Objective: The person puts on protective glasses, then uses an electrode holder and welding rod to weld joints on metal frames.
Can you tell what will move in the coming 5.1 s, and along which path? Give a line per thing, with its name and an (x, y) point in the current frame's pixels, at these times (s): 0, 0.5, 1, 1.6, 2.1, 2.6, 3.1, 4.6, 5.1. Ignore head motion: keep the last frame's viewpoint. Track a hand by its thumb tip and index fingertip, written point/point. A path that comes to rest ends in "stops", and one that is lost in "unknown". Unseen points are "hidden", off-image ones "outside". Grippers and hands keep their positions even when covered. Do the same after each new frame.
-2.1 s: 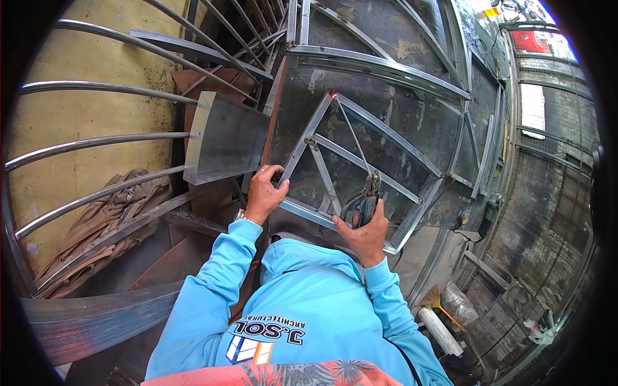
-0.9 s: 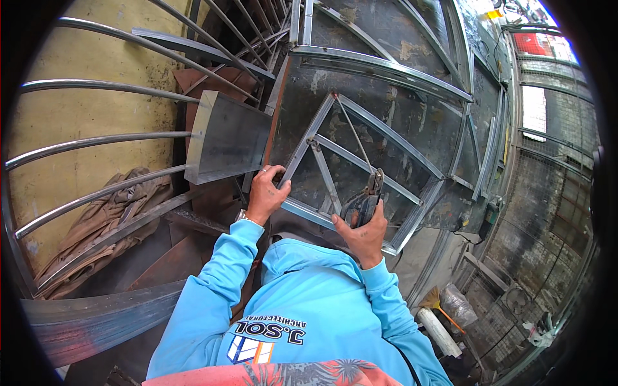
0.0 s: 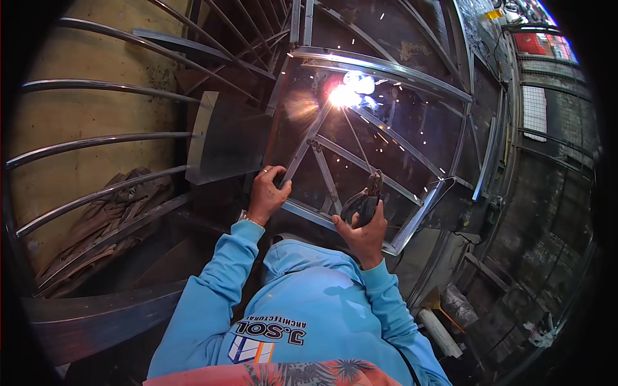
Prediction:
electrode holder with welding rod: (370, 201) (375, 205) (371, 201) (383, 211) (387, 228) (371, 269) (360, 270) stops
left hand: (288, 180)/(284, 170) (289, 181)/(285, 171) (289, 180)/(285, 171) (289, 180)/(285, 170) (283, 177)/(279, 168) (321, 262)/(329, 252) (358, 290)/(359, 280) (357, 288)/(359, 278) (354, 287)/(355, 280)
right hand: (335, 216)/(362, 206) (338, 218)/(366, 210) (336, 215)/(363, 204) (342, 218)/(373, 206) (351, 246)/(382, 227) (348, 291)/(365, 270) (347, 288)/(359, 267) stops

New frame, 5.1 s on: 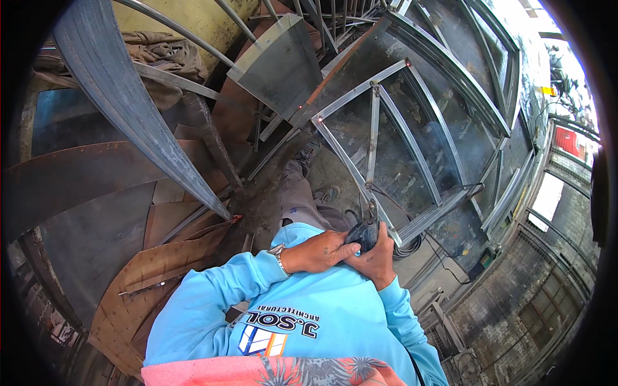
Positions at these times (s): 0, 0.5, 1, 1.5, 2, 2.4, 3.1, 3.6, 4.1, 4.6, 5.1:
electrode holder with welding rod: (366, 232) (365, 232) (367, 233) (366, 231) (367, 228) (391, 236) (352, 309) (328, 303) (326, 297) stops
left hand: (357, 249)/(355, 247) (357, 248)/(356, 247) (358, 249)/(356, 248) (358, 248)/(358, 247) (357, 248)/(361, 241) (366, 252)/(377, 229) (362, 288)/(358, 278) (331, 309)/(321, 296) (331, 303)/(322, 296) stops
right hand: (342, 247)/(366, 227) (341, 248)/(364, 228) (341, 248)/(366, 230) (342, 247)/(366, 229) (344, 245)/(366, 227) (358, 243)/(386, 230) (341, 293)/(351, 302) (323, 289)/(327, 296) (323, 283)/(329, 290) stops

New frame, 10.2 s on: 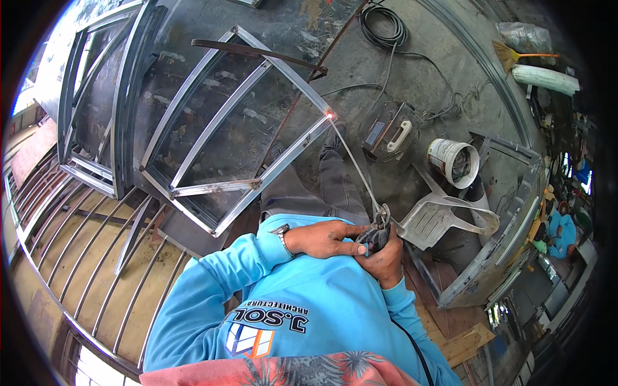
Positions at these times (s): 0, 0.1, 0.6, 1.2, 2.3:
electrode holder with welding rod: (377, 233) (376, 231) (383, 235) (427, 184) (342, 28)
left hand: (366, 252)/(373, 236) (365, 251)/(374, 236) (365, 256)/(376, 227) (344, 229)/(353, 201) (286, 194)/(268, 174)
right hand: (350, 244)/(374, 227) (350, 243)/(374, 226) (351, 249)/(374, 230) (407, 190)/(414, 178) (336, 36)/(341, 21)

